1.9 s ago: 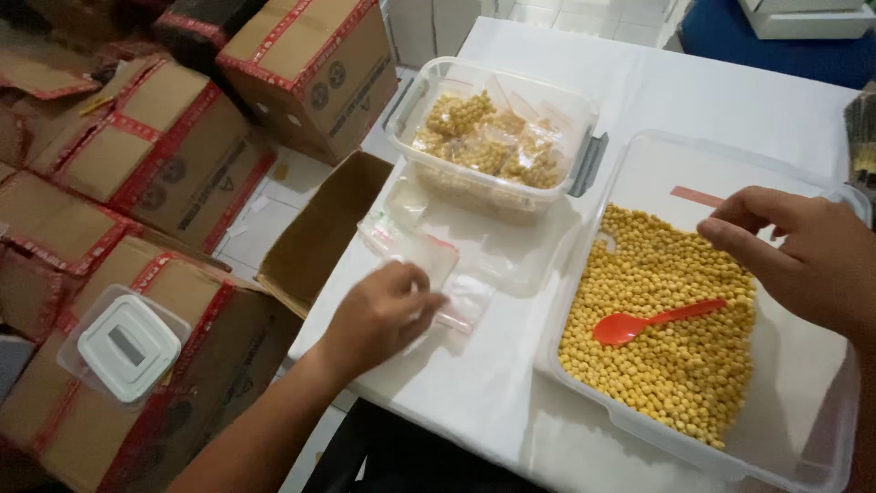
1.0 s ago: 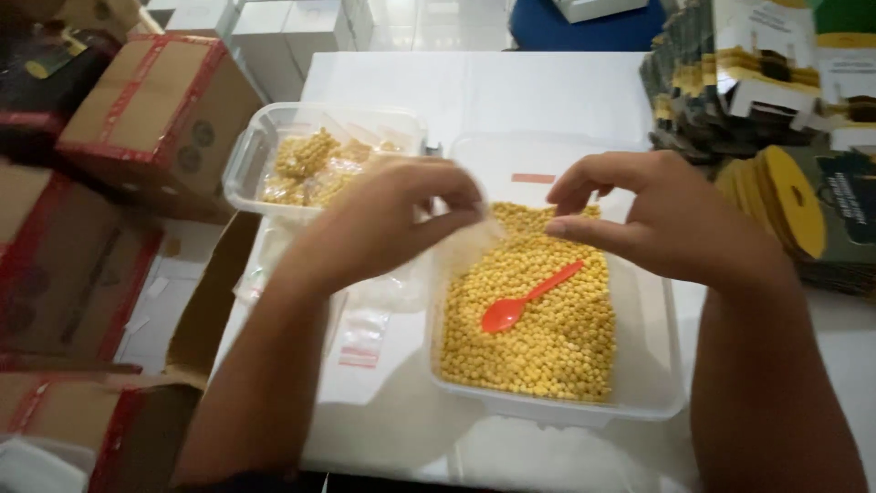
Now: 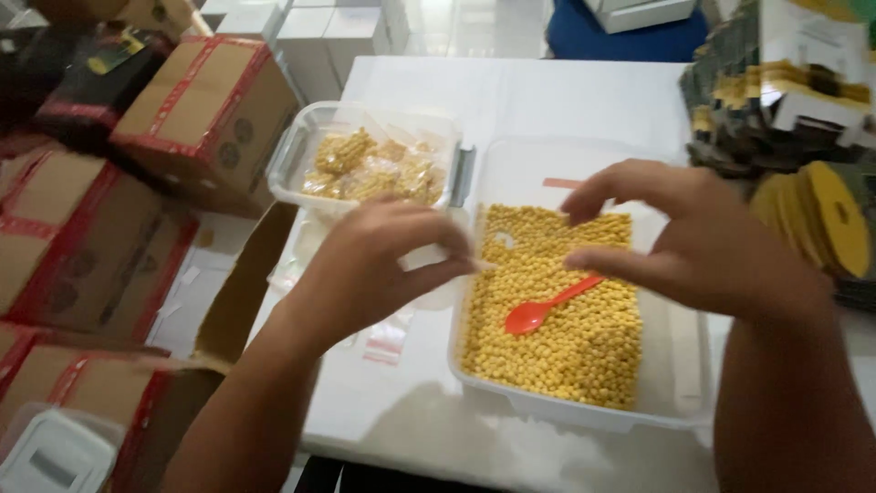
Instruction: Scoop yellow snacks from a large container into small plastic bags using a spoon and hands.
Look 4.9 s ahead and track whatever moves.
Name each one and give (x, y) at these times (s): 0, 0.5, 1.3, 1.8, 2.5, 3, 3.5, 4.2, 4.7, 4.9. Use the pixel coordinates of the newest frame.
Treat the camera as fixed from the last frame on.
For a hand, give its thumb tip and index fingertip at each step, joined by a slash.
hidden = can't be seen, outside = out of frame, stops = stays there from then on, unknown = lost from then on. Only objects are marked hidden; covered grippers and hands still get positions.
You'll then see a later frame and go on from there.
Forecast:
small clear zip bag: (468, 263) (573, 198) (578, 189) (581, 179) (583, 190) (591, 183) (584, 192) (582, 192) (575, 184) (568, 177)
left hand: (481, 273)/(455, 265) (567, 203)/(562, 209) (588, 178)/(565, 212) (581, 168)/(563, 189) (577, 193)/(555, 202) (590, 214)/(623, 152) (604, 218)/(600, 173) (592, 218)/(610, 169) (591, 206)/(578, 169) (586, 200)/(570, 161)
right hand: (571, 271)/(572, 225) (583, 218)/(576, 218) (567, 205)/(565, 207) (586, 179)/(585, 188) (600, 185)/(618, 207) (606, 175)/(598, 201) (596, 193)/(633, 215) (587, 188)/(615, 221) (598, 251)/(583, 245) (563, 294)/(563, 291)

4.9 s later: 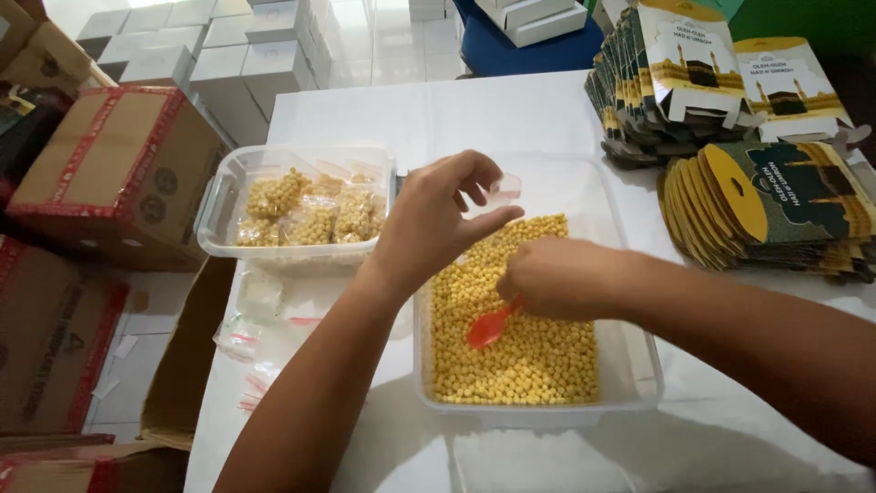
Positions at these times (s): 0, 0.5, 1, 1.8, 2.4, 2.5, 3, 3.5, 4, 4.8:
red plastic spoon: (501, 318) (498, 322) (508, 297) (560, 216) (560, 221) (555, 225) (506, 317) (511, 319) (593, 202) (573, 204)
small clear zip bag: (498, 194) (495, 195) (495, 202) (496, 228) (502, 227) (499, 227) (495, 191) (499, 198) (498, 216) (501, 222)
left hand: (518, 214)/(497, 180) (515, 218)/(494, 180) (517, 223)/(498, 185) (528, 246)/(513, 210) (531, 254)/(509, 214) (530, 253)/(508, 214) (524, 210)/(500, 172) (525, 223)/(504, 176) (530, 245)/(507, 203) (530, 245)/(509, 207)
right hand: (516, 303)/(516, 299) (518, 311)/(517, 315) (535, 279)/(544, 292) (594, 205)/(599, 214) (605, 199)/(639, 225) (600, 208)/(625, 225) (519, 295)/(542, 306) (536, 299)/(544, 312) (644, 193)/(641, 194) (613, 194)/(630, 208)

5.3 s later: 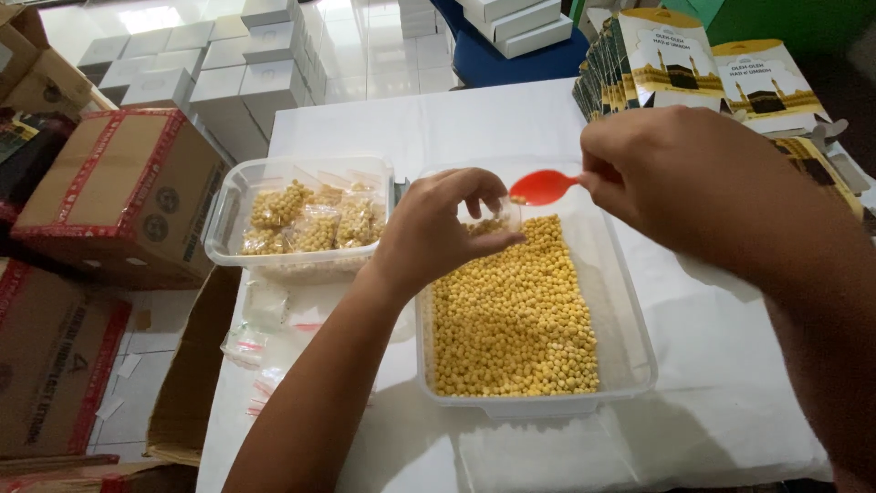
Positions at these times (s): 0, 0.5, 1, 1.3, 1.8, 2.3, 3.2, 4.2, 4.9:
red plastic spoon: (553, 185) (520, 334) (534, 290) (587, 190) (553, 183) (543, 182) (521, 326) stops
small clear zip bag: (494, 219) (493, 201) (494, 201) (488, 210) (489, 211) (487, 209) (473, 224) (510, 191) (503, 200)
left hand: (524, 241)/(499, 204) (512, 208)/(491, 175) (519, 218)/(498, 187) (520, 231)/(494, 192) (519, 231)/(495, 190) (516, 229)/(494, 190) (506, 204)/(475, 201) (493, 177)/(489, 181) (496, 184)/(494, 189)
right hand: (589, 188)/(616, 188) (534, 314)/(550, 324) (565, 279)/(582, 285) (619, 180)/(641, 185) (594, 170)/(618, 176) (589, 181)/(618, 189) (480, 224)/(480, 205) (515, 171)/(518, 179) (512, 191)/(518, 190)

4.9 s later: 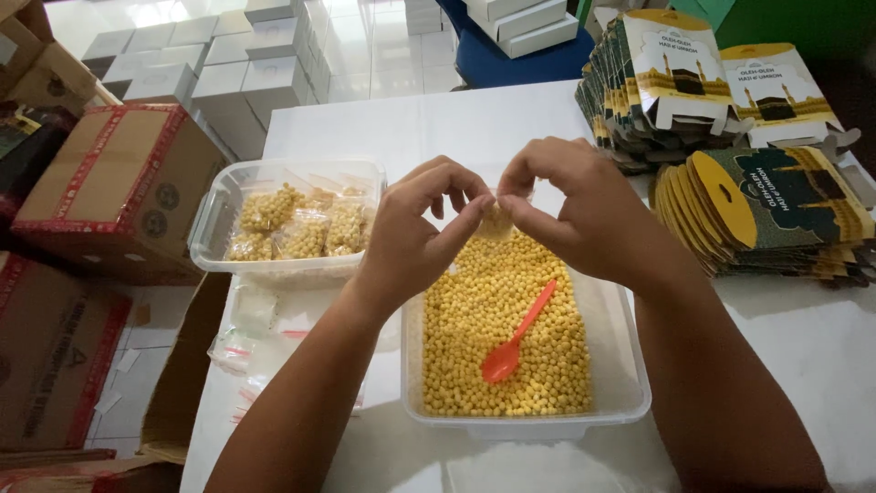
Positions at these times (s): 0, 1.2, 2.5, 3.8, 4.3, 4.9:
small clear zip bag: (494, 216) (482, 208) (336, 296) hidden hidden hidden
small clear zip bag: hidden hidden hidden (431, 253) (495, 199) (491, 212)
left hand: (486, 200)/(484, 205) (489, 225)/(464, 173) (336, 304)/(336, 304) (421, 238)/(421, 243) (495, 185)/(500, 169) (501, 216)/(475, 229)
right hand: (503, 207)/(510, 205) (508, 191)/(519, 199) (471, 256)/(494, 266) (470, 284)/(464, 244) (509, 200)/(504, 206) (484, 220)/(499, 229)

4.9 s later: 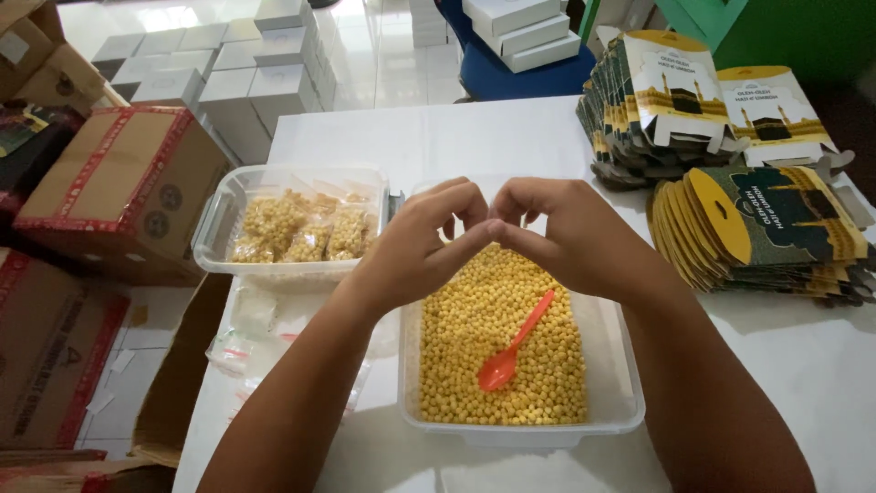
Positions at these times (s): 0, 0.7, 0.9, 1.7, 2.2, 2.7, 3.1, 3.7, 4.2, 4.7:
red plastic spoon: (512, 351) (512, 351) (512, 351) (512, 351) (512, 351) (512, 351) (512, 351) (505, 363) (499, 301) (503, 332)
left hand: (502, 227)/(477, 239) (503, 215)/(483, 234) (493, 208)/(485, 229) (490, 233)/(484, 228) (503, 242)/(505, 197) (513, 244)/(518, 210) (508, 243)/(519, 217) (503, 238)/(499, 198) stops
right hand: (485, 231)/(500, 240) (488, 224)/(491, 230) (493, 223)/(492, 225) (493, 220)/(514, 237) (500, 214)/(507, 224) (507, 209)/(524, 237) (502, 216)/(523, 240) (520, 340)/(514, 336) (534, 286)/(514, 281) (518, 316)/(520, 323)

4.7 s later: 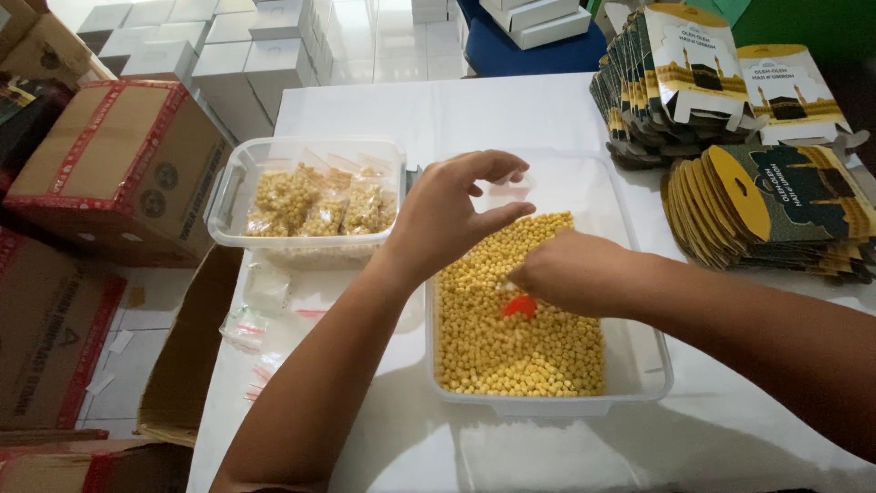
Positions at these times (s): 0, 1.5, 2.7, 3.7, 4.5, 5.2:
red plastic spoon: (520, 304) (584, 178) (509, 337) (602, 185) (575, 186) (584, 167)
left hand: (531, 205)/(528, 164) (536, 225)/(531, 182) (519, 169)/(517, 143) (529, 219)/(528, 178) (533, 225)/(531, 179) (533, 195)/(515, 171)
right hand: (538, 288)/(539, 295) (612, 163)/(621, 172) (538, 324)/(539, 332) (628, 181)/(631, 182) (600, 184)/(610, 189) (625, 167)/(645, 170)

